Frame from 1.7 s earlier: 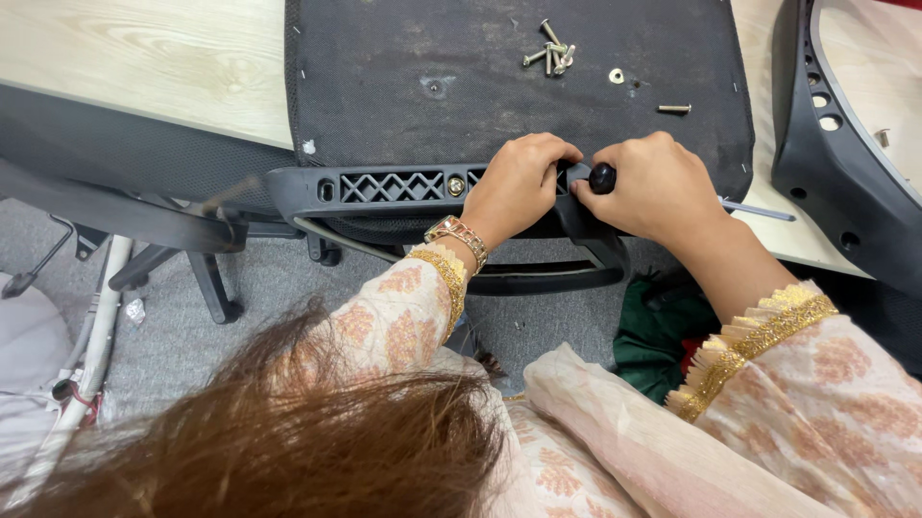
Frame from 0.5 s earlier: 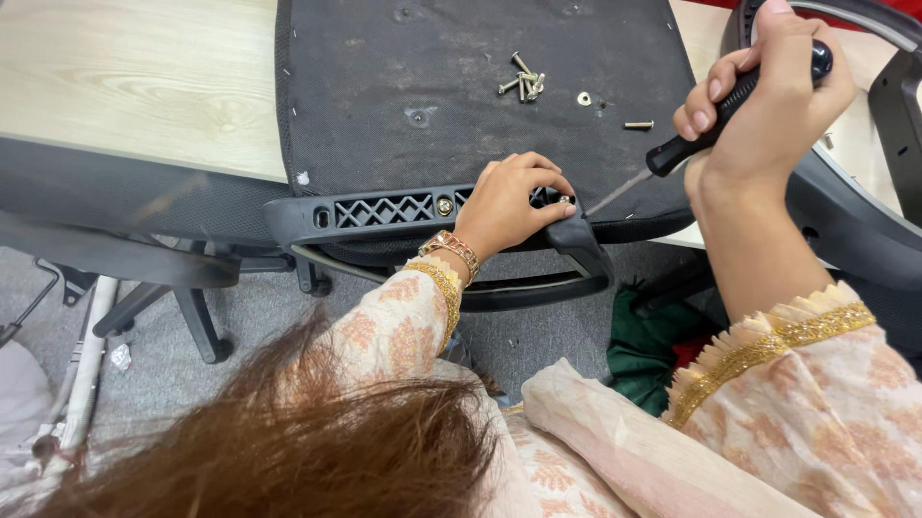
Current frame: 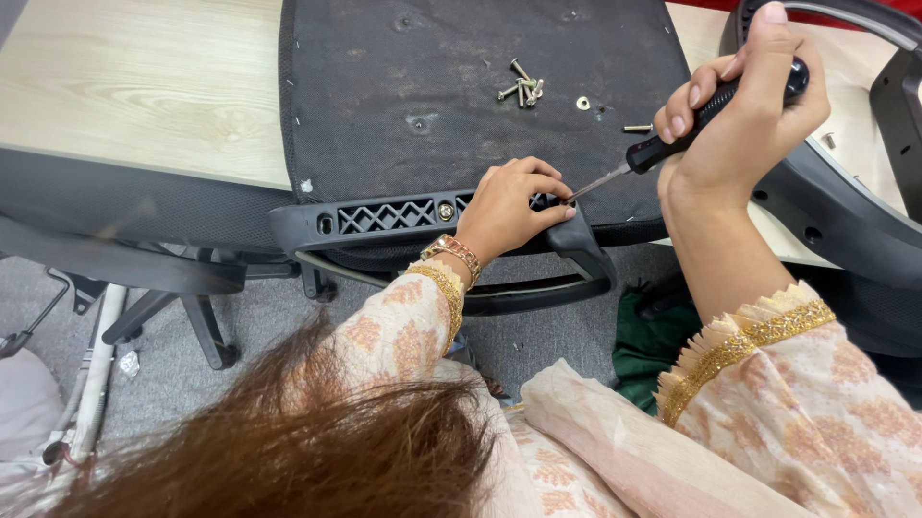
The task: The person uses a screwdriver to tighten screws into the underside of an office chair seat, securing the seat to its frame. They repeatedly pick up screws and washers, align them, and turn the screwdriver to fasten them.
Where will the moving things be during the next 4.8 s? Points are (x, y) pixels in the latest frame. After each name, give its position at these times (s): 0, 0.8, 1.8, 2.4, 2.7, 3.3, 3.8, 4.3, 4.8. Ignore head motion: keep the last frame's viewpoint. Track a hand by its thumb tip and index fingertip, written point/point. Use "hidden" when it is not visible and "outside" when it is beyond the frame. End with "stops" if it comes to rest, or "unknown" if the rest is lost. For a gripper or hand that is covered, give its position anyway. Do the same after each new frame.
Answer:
black-handled screwdriver: (677, 140) (691, 145) (624, 138) (642, 123) (657, 133) (637, 127) (658, 124) (625, 128) (633, 117)
right hand: (779, 24)/(736, 81) (804, 72)/(797, 69) (646, 90)/(640, 55) (620, 117)/(642, 54) (664, 145)/(670, 83) (638, 134)/(629, 73) (630, 96)/(697, 57) (619, 132)/(640, 67) (618, 117)/(650, 50)

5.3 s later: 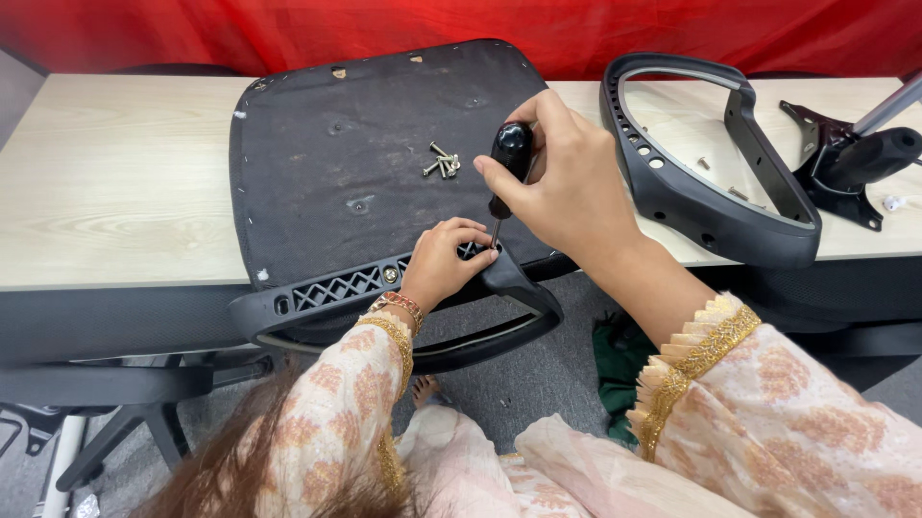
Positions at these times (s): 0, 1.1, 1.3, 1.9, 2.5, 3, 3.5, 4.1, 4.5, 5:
black-handled screwdriver: (509, 173) (519, 164) (530, 163) (508, 169) (512, 173) (524, 175) (516, 168) (495, 166) (504, 172) (509, 171)
right hand: (479, 163)/(515, 126) (516, 159)/(506, 119) (506, 150)/(540, 119) (498, 169)/(501, 128) (512, 179)/(494, 137) (503, 159)/(550, 135) (493, 156)/(531, 126) (483, 165)/(492, 125) (485, 159)/(516, 126) (485, 163)/(516, 129)

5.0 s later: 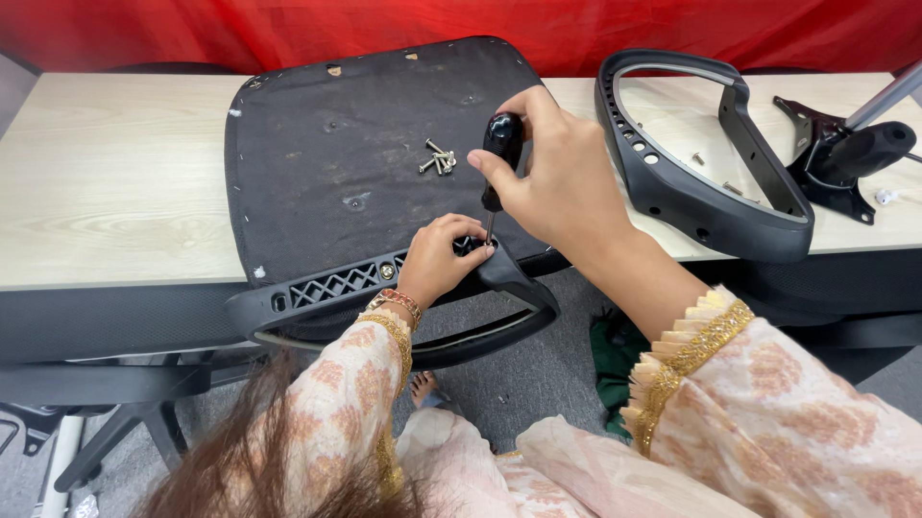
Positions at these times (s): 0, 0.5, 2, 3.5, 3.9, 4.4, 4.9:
black-handled screwdriver: (500, 165) (499, 163) (510, 161) (506, 167) (525, 156) (514, 161) (502, 161)
left hand: (491, 252)/(483, 241) (491, 246)/(483, 235) (518, 208)/(506, 200) (523, 200)/(526, 185) (530, 204)/(527, 193) (530, 199)/(534, 188) (523, 192)/(526, 171)
right hand: (477, 157)/(507, 123) (495, 156)/(474, 117) (489, 166)/(476, 109) (505, 150)/(484, 117) (499, 137)/(531, 106) (502, 142)/(495, 104) (499, 145)/(479, 106)

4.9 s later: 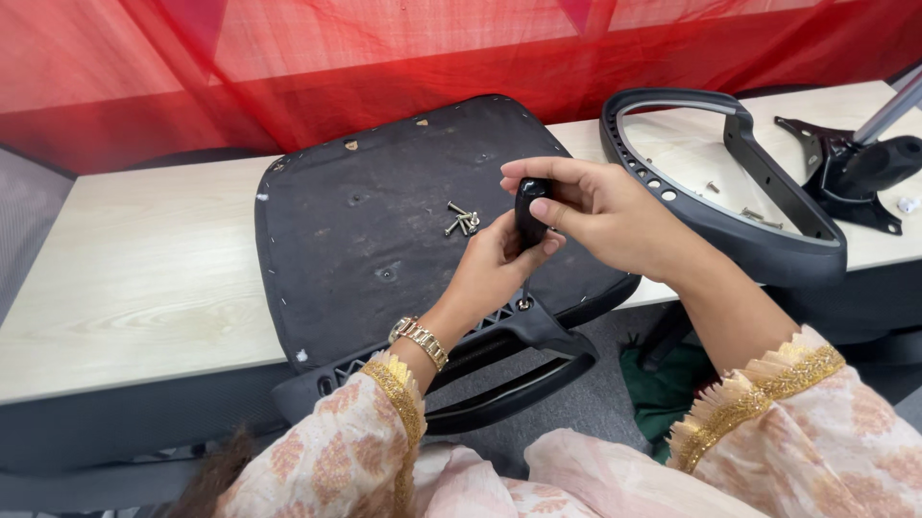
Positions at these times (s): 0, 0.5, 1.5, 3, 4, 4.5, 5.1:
black-handled screwdriver: (530, 219) (526, 232) (514, 250) (527, 234) (516, 242) (512, 247) (516, 237)
left hand: (553, 244)/(551, 221) (543, 248)/(532, 230) (536, 261)/(519, 243) (547, 255)/(534, 229) (536, 260)/(532, 243) (532, 267)/(529, 245) (530, 263)/(531, 243)
right hand: (531, 210)/(505, 173) (523, 232)/(530, 187) (528, 261)/(503, 223) (528, 228)/(530, 188) (509, 251)/(493, 204) (499, 253)/(498, 216) (490, 250)/(504, 211)

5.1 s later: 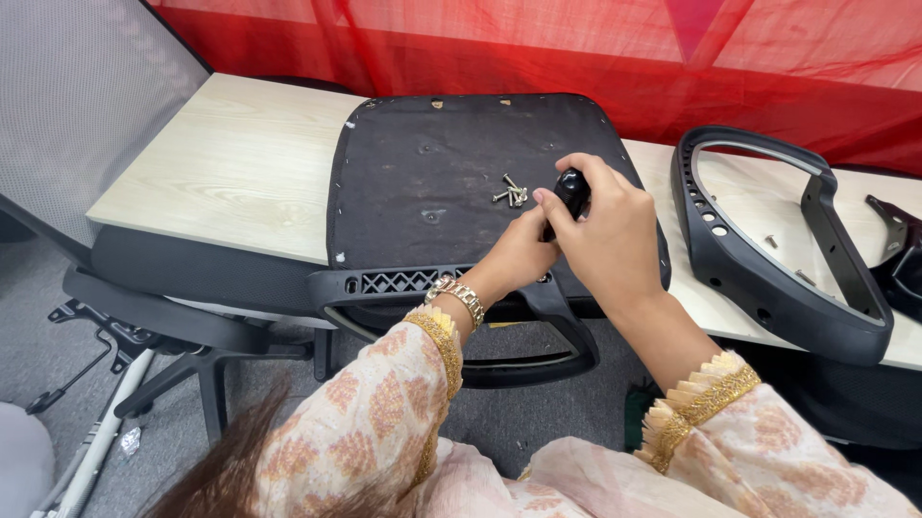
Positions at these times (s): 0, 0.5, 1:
left hand: (567, 241)/(574, 225) (577, 241)/(573, 234) (583, 234)/(581, 198)
right hand: (536, 197)/(559, 169) (555, 205)/(553, 161) (548, 205)/(555, 151)

